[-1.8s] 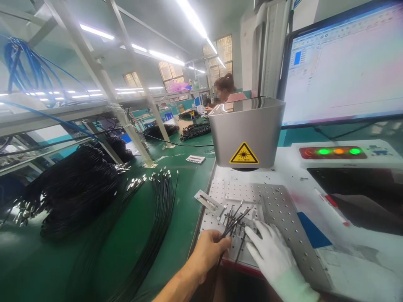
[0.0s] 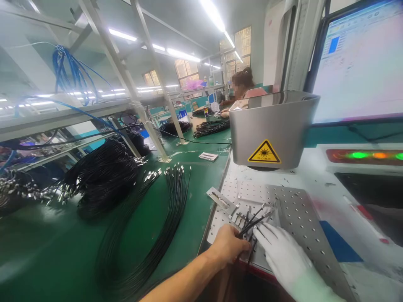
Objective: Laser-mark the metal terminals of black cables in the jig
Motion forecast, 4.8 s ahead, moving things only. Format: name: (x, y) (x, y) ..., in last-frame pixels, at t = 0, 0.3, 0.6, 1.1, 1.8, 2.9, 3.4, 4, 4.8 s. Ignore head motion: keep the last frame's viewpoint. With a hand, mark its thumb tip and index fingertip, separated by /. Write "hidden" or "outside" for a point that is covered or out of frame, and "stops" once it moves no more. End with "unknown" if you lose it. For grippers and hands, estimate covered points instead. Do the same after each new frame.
small bunch of black cables with metal terminals: (246, 232) (241, 227) (235, 227) (241, 232) (243, 237) (237, 240) (237, 240) (236, 238) (235, 238)
right hand: (269, 244)/(254, 230) (269, 238)/(255, 231) (274, 243)/(254, 230) (275, 244)/(254, 230) (273, 238)/(251, 228) (272, 242)/(248, 227) (268, 238)/(246, 227) (268, 234)/(244, 226) (264, 232)/(241, 225)

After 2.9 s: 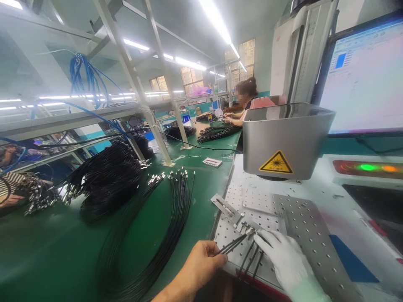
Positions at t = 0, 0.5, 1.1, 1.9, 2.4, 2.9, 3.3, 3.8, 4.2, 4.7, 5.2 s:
left hand: (225, 260)/(219, 262) (225, 266)/(221, 269) (223, 247)/(219, 261) (224, 241)/(219, 253) (228, 251)/(220, 261) (228, 254)/(219, 260) (231, 248)/(222, 256) (225, 242)/(222, 251) (227, 242)/(224, 245) (226, 240)/(231, 245) (227, 248)/(233, 245)
right hand: (280, 255)/(254, 237) (275, 251)/(252, 237) (275, 247)/(249, 236) (270, 244)/(246, 235) (267, 245)/(246, 235) (262, 237)/(243, 229) (266, 242)/(245, 231) (265, 241)/(244, 231) (263, 240)/(244, 230) stops

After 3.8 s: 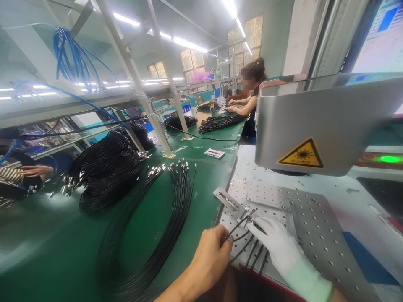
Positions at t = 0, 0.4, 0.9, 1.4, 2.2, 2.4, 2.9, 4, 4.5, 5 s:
small bunch of black cables with metal terminals: (246, 244) (245, 244) (245, 242) (247, 246) (257, 248) (260, 248) (264, 249) (240, 231) (243, 232) (238, 233)
left hand: (229, 238)/(226, 248) (230, 239)/(228, 242) (229, 235)/(234, 240) (230, 244)/(237, 240) (252, 253)/(255, 237) (255, 256)/(258, 237) (261, 248)/(264, 239) (254, 252)/(254, 249) (260, 252)/(259, 250) (256, 246)/(255, 244)
right hand: (271, 237)/(248, 225) (268, 235)/(248, 224) (266, 232)/(247, 223) (266, 233)/(247, 223) (269, 221)/(246, 210) (271, 222)/(248, 211) (271, 213)/(259, 207) (249, 207)/(252, 209) (250, 207)/(255, 211) (257, 206)/(259, 211)

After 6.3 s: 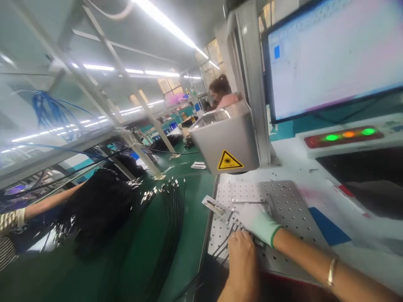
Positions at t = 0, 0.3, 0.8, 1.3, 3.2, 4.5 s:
small bunch of black cables with metal terminals: (228, 240) (241, 231) (242, 235) (243, 236) (243, 242) (241, 245)
left hand: (244, 246)/(246, 241) (236, 243)/(240, 238) (240, 242)/(241, 239) (240, 244)/(241, 239) (229, 234)/(230, 232) (236, 241)/(237, 232)

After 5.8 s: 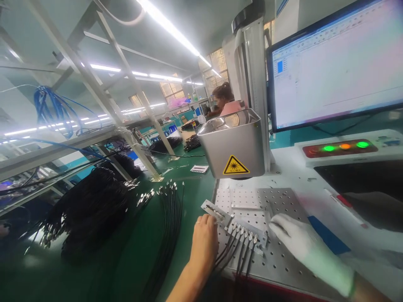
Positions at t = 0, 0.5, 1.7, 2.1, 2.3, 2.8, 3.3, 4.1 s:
left hand: (214, 229)/(221, 230) (234, 257)/(240, 253) unknown
right hand: (271, 222)/(271, 227) (242, 214)/(245, 219) (242, 218)/(239, 219) (242, 219)/(240, 221) (238, 215)/(240, 219) (239, 215)/(243, 219) (242, 218)/(241, 219) (268, 251)/(269, 240)

